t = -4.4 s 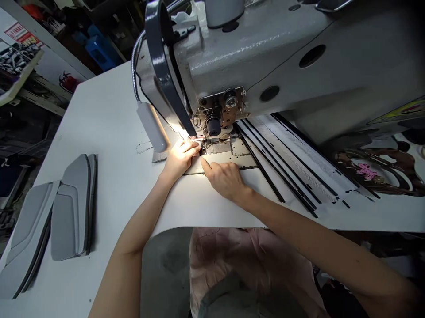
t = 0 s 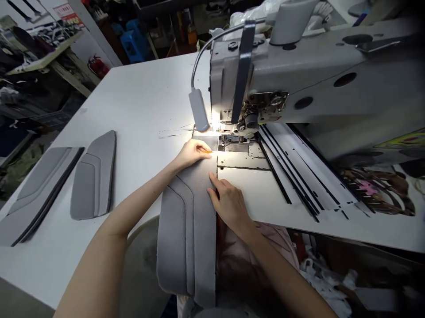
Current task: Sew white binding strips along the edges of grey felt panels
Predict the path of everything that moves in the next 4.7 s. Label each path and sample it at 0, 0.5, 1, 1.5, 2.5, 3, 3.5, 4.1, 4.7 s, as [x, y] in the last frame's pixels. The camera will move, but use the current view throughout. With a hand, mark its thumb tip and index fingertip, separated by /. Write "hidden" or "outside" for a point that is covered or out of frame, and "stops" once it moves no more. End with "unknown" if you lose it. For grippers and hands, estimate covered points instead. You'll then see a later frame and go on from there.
small grey felt panel: [188, 221] [193, 212] [197, 208] [195, 209] [191, 214] [193, 212] [196, 208] [199, 192] [200, 187]
orange fabric strip: [214, 199] [218, 216] [222, 235] [214, 216] hidden hidden [221, 211] hidden hidden
white binding strip with black edge: hidden hidden hidden hidden [221, 224] [221, 208] [219, 203] [220, 191] [222, 189]
left hand: [212, 158]/[211, 153] [217, 152]/[212, 149] [220, 141]/[216, 141] [216, 156]/[225, 155] [211, 151]/[216, 149] [219, 161]/[225, 161] [221, 160]/[225, 160] [222, 173]/[229, 166] [222, 186]/[232, 177]
right hand: [210, 188]/[208, 173] [214, 182]/[211, 167] [219, 172]/[217, 159] [235, 174]/[231, 170] [228, 170]/[220, 175] [227, 165]/[220, 173] [225, 227]/[224, 230] [224, 223]/[225, 226] [225, 227]/[224, 202]

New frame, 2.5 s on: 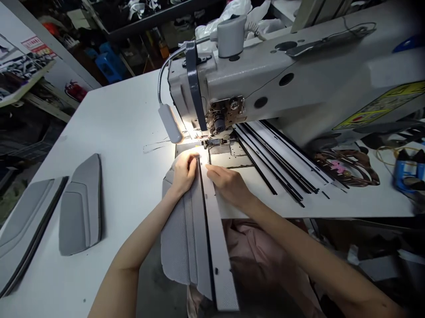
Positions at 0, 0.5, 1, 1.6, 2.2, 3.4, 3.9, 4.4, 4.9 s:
small grey felt panel: [185, 225] [186, 223] [188, 218] [189, 201] [189, 196] [184, 174] [184, 162] [184, 154] [185, 150]
white binding strip with black edge: [215, 230] [213, 213] [210, 208] [209, 196] [211, 193] [206, 173] [207, 165] [206, 157] [206, 153]
left hand: [194, 159]/[199, 155] [204, 167]/[210, 166] [206, 165]/[209, 164] [207, 178]/[214, 170] [210, 191]/[218, 180] [207, 165]/[212, 159] [207, 170]/[214, 162] [208, 163]/[211, 161] [208, 164]/[209, 166]
right hand: [212, 174]/[206, 180] [211, 170]/[208, 178] [221, 231]/[219, 235] [218, 228]/[219, 230] [220, 231]/[215, 206] [209, 212]/[208, 191] [208, 196]/[206, 178] [208, 188]/[211, 166] [211, 175]/[213, 152]

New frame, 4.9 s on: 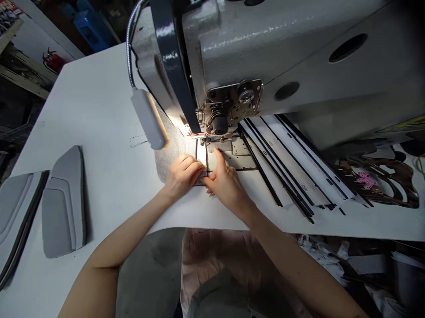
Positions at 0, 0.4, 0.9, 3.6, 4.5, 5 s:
small grey felt panel: [175, 148] [175, 145] [175, 136] [97, 228] [134, 244] [152, 167]
orange fabric strip: hidden hidden hidden [99, 202] [194, 170] hidden
white binding strip with black edge: [201, 152] [201, 148] [201, 142] hidden hidden hidden
large grey felt panel: [17, 221] [17, 221] [17, 221] outside [168, 258] [172, 243]
left hand: [203, 167]/[204, 169] [196, 163]/[205, 163] [194, 155]/[205, 152] [11, 264]/outside [181, 159]/[187, 154] [193, 152]/[193, 149]
right hand: [206, 178]/[211, 149] [207, 169]/[216, 141] [205, 156]/[214, 143] [93, 211]/[69, 177] [183, 183]/[189, 182] [205, 181]/[205, 188]

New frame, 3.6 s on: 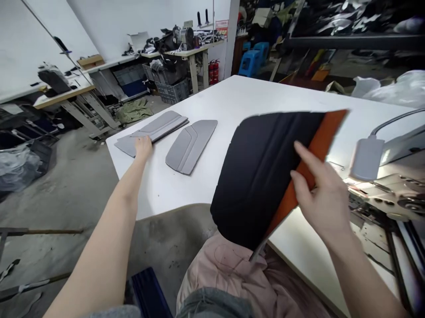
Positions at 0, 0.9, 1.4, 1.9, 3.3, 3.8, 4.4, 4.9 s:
small grey felt panel: [262, 177] [228, 202] [283, 171] [284, 171] [267, 179] [268, 178] [278, 178] [281, 180]
orange fabric strip: [307, 170] [318, 204] hidden hidden hidden hidden hidden hidden
large grey felt panel: [151, 131] [262, 241] [294, 237] [301, 236] [275, 233] [279, 238] [304, 237] [324, 237]
white binding strip with black edge: hidden hidden hidden hidden outside outside [316, 242] [299, 249]
left hand: [155, 145]/[151, 139] [312, 188]/[315, 188] [320, 191]/[318, 188] [326, 187]/[325, 186] [319, 198]/[330, 202] [318, 199]/[332, 204] [322, 203]/[342, 209] [315, 212]/[334, 213]
right hand: [298, 171]/[300, 144] [304, 204]/[305, 208] [331, 222]/[317, 226] [333, 221]/[317, 222] outside outside [318, 277]/[302, 247] [322, 253]/[321, 229]

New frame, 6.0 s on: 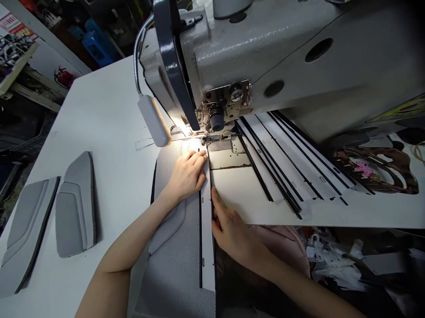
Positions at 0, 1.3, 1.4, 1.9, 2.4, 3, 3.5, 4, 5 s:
large grey felt panel: [179, 230] [177, 192] [177, 190] [177, 177] [175, 168] [175, 159] [173, 164] stops
white binding strip with black edge: [207, 217] [206, 182] [206, 180] [206, 169] [205, 161] [206, 156] stops
left hand: [201, 171]/[208, 161] [203, 167]/[210, 163] [203, 164]/[209, 161] [203, 165]/[209, 166] [203, 161]/[207, 163] [203, 152]/[204, 157] [205, 175]/[210, 176] [209, 186]/[210, 178] [205, 184]/[212, 177]
right hand: [213, 219]/[209, 188] [211, 200]/[208, 177] [211, 204]/[209, 179] [215, 203]/[208, 177] [215, 188]/[216, 159] [212, 170]/[215, 144] [211, 179]/[220, 149] [213, 180]/[214, 174] [213, 186]/[214, 196]

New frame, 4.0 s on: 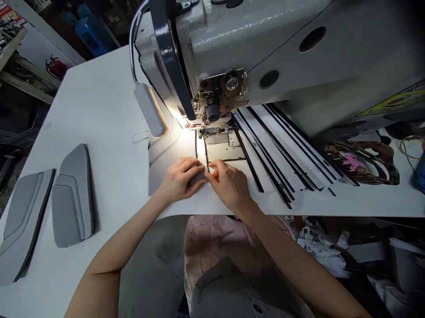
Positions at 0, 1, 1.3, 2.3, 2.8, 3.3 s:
large grey felt panel: [170, 157] [171, 156] [171, 154] [170, 144] [170, 136] [167, 130]
white binding strip with black edge: [201, 150] [202, 149] [201, 147] [200, 141] [200, 134] hidden
left hand: [205, 177]/[206, 170] [201, 176]/[208, 169] [200, 174]/[208, 169] [197, 153]/[202, 152] [194, 150]/[201, 147] [194, 138]/[197, 141]
right hand: [209, 172]/[210, 167] [209, 178]/[210, 188] [214, 174]/[209, 180] [214, 161]/[205, 161] [213, 151]/[202, 147] [211, 157]/[203, 155]

